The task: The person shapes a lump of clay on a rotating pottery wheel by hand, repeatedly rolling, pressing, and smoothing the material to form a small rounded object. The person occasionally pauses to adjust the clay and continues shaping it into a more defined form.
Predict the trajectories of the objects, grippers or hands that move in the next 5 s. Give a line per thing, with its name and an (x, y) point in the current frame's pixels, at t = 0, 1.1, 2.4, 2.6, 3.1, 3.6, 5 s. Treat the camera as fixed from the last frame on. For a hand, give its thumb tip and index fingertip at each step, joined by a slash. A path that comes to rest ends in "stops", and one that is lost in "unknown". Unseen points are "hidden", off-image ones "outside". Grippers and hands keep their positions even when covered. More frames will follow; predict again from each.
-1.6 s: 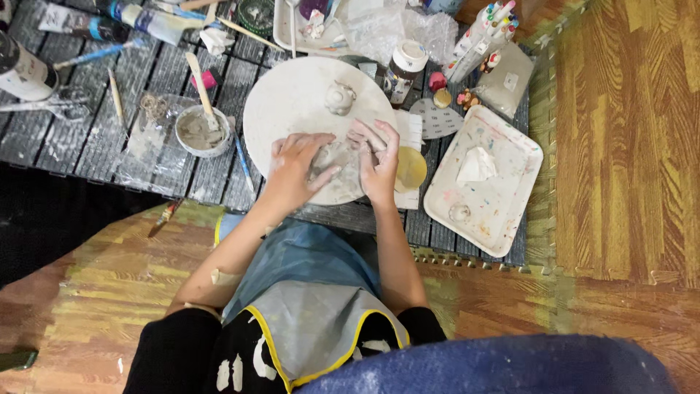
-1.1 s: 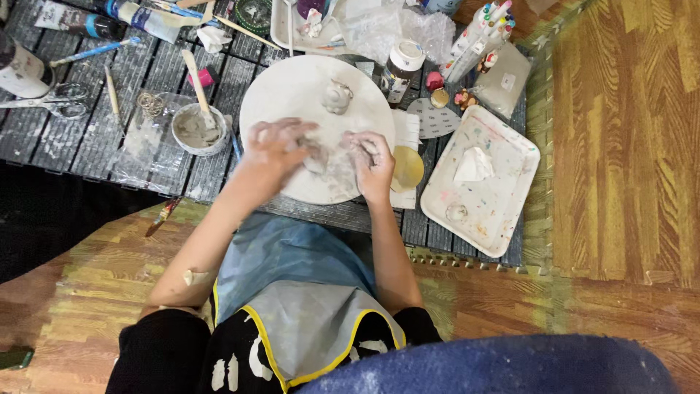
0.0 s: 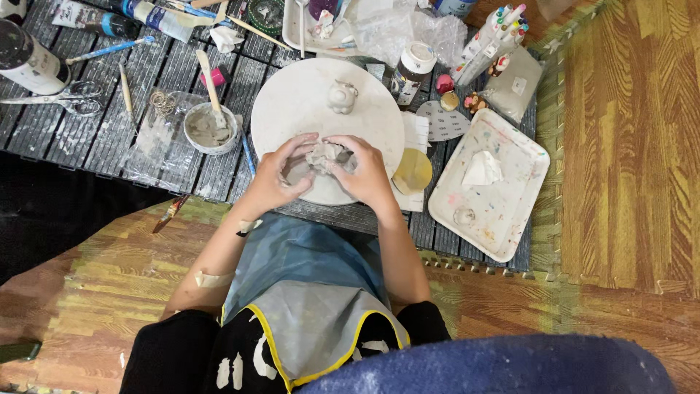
large lump of gray clay: (324, 158) (333, 152) (322, 148) (317, 125) (327, 136) (333, 129) (319, 133)
left hand: (313, 177)/(314, 136) (321, 168)/(322, 150) (324, 162)/(317, 132) (319, 133)/(305, 108) (340, 147)/(320, 127) (330, 136)/(319, 125) (315, 128)/(324, 113)
right hand: (327, 163)/(328, 138) (330, 171)/(339, 135) (347, 123)/(334, 113) (351, 129)/(333, 109) (351, 130)/(332, 118) (351, 128)/(336, 113) (347, 136)/(341, 103)

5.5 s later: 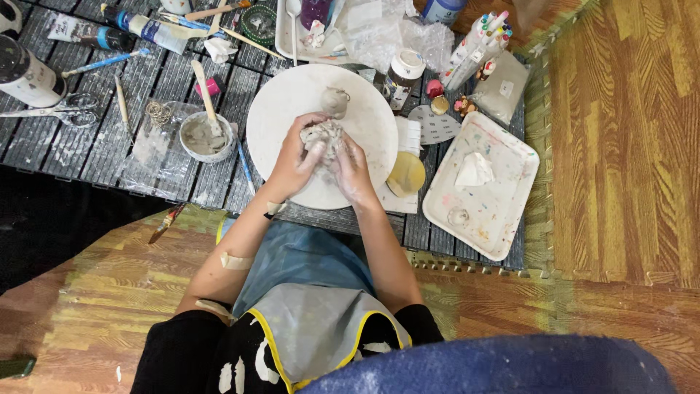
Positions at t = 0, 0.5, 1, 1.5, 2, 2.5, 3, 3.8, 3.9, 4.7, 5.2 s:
large lump of gray clay: (322, 139) (325, 127) (318, 126) (321, 127) (325, 142) (332, 143) (319, 125) (332, 142) stops
left hand: (325, 143)/(321, 118) (326, 142)/(306, 100) (320, 141)/(306, 103) (323, 144)/(314, 108) (336, 158)/(323, 129) (334, 160)/(327, 134) (316, 140)/(308, 110) (326, 148)/(324, 138) (328, 149)/(327, 134) (330, 151)/(329, 133) (325, 152)/(329, 121)
right hand: (339, 142)/(331, 128) (346, 133)/(337, 109) (328, 143)/(330, 118) (336, 141)/(335, 122) (336, 140)/(334, 119) (346, 135)/(338, 129) (334, 139)/(337, 116) (339, 138)/(335, 124) (341, 137)/(339, 123) (345, 138)/(344, 125) (348, 142)/(348, 112)

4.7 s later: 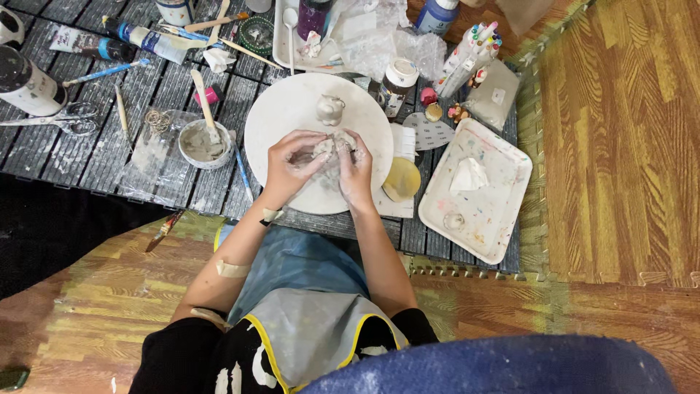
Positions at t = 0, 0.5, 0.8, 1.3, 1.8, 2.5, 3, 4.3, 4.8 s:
large lump of gray clay: (331, 146) (332, 144) (327, 139) (331, 143) (323, 141) (319, 138) (327, 142) (310, 134) (322, 143)
left hand: (326, 157)/(325, 139) (321, 157)/(325, 126) (308, 155)/(319, 121) (323, 169)/(323, 125) (332, 161)/(321, 122) (316, 144)/(310, 120) (329, 154)/(320, 126) (302, 137)/(299, 114) (325, 158)/(316, 132)
right hand: (341, 143)/(339, 131) (344, 147)/(343, 118) (343, 143)/(336, 121) (342, 139)/(335, 125) (334, 146)/(336, 132) (328, 145)/(339, 118) (340, 143)/(334, 131) (370, 137)/(357, 128) (339, 141)/(332, 132)

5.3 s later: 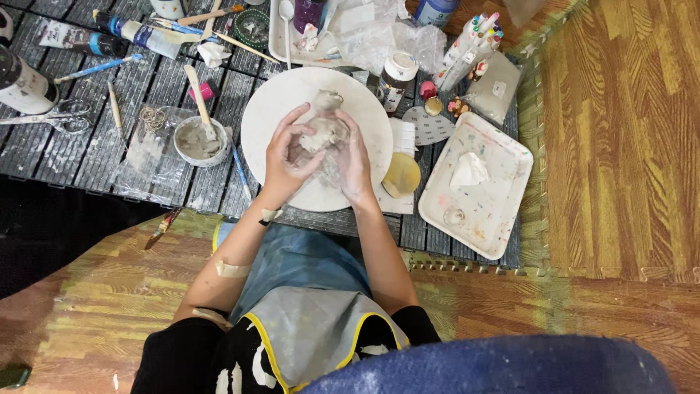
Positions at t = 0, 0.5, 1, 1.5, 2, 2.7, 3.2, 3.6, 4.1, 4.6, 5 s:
large lump of gray clay: (322, 135) (328, 139) (324, 135) (351, 149) (353, 163) (318, 176) (360, 162) (347, 182) (298, 176) (341, 195) (330, 194)
left hand: (324, 154)/(312, 133) (333, 159)/(313, 133) (327, 156)/(305, 118) (348, 190)/(340, 150) (308, 160)/(318, 144) (307, 145)/(313, 155) (331, 198)/(336, 161) (310, 173)/(328, 159) (288, 149)/(294, 159) (350, 201)/(342, 150) (329, 167)/(320, 136)
right hand: (350, 134)/(339, 111) (338, 140)/(339, 120) (358, 134)/(345, 112) (375, 135)/(350, 124) (368, 162)/(353, 146) (378, 158)/(370, 139) (391, 149)/(368, 153) (362, 170)/(349, 172) (371, 163)/(353, 147) (371, 159)/(334, 152) (329, 188)/(322, 166)

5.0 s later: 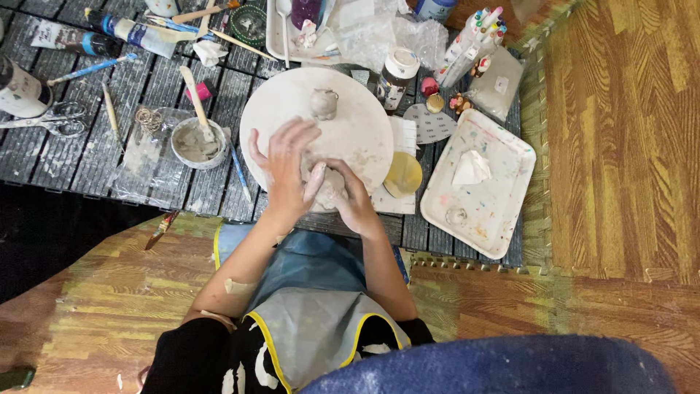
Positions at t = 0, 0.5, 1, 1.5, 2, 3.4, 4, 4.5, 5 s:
large lump of gray clay: (329, 190) (348, 186) (304, 161) (343, 173) (343, 165) (374, 162) (376, 154) (381, 148) (379, 142)
left hand: (328, 163)/(318, 132) (321, 171)/(319, 155) (292, 141)/(296, 140) (350, 193)/(352, 155) (310, 162)/(313, 136) (298, 175)/(287, 139) (293, 183)/(281, 150) (292, 184)/(283, 153) (293, 185)/(285, 154)
right hand: (329, 184)/(322, 162) (368, 161)/(352, 177) (368, 188)/(359, 141) (375, 153)/(343, 142) (375, 165)/(349, 149) (368, 155)/(373, 141) (384, 149)/(382, 137) (380, 143)/(381, 130) (387, 143)/(389, 124)

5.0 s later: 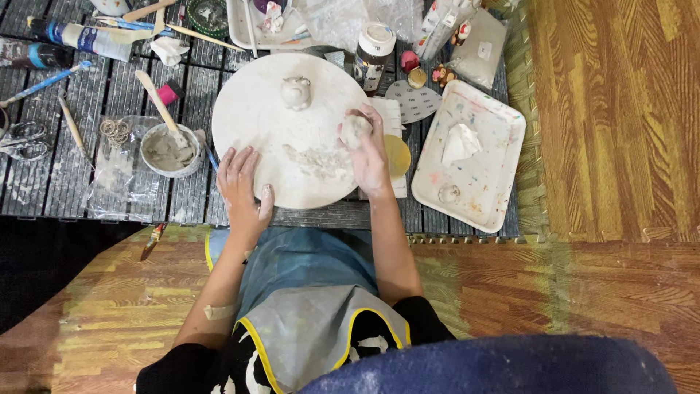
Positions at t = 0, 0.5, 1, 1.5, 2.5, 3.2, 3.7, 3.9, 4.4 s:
large lump of gray clay: (354, 130) (353, 137) (352, 142) (351, 144) (359, 148) (339, 162) (316, 168) (292, 179) (292, 179)
left hand: (268, 186)/(256, 155) (270, 186)/(259, 156) (272, 187)/(259, 157) (271, 186)/(260, 156) (272, 187)/(232, 161) (349, 182)/(337, 137) (334, 171)/(328, 147) (311, 182)/(298, 154) (315, 179)/(306, 144)
right hand: (363, 131)/(363, 110) (372, 127)/(356, 120) (366, 132)/(355, 118) (349, 137)/(347, 131) (377, 131)/(355, 128) (406, 137)/(384, 98) (393, 138)/(373, 106) (379, 135)/(362, 109) (369, 138)/(349, 122)

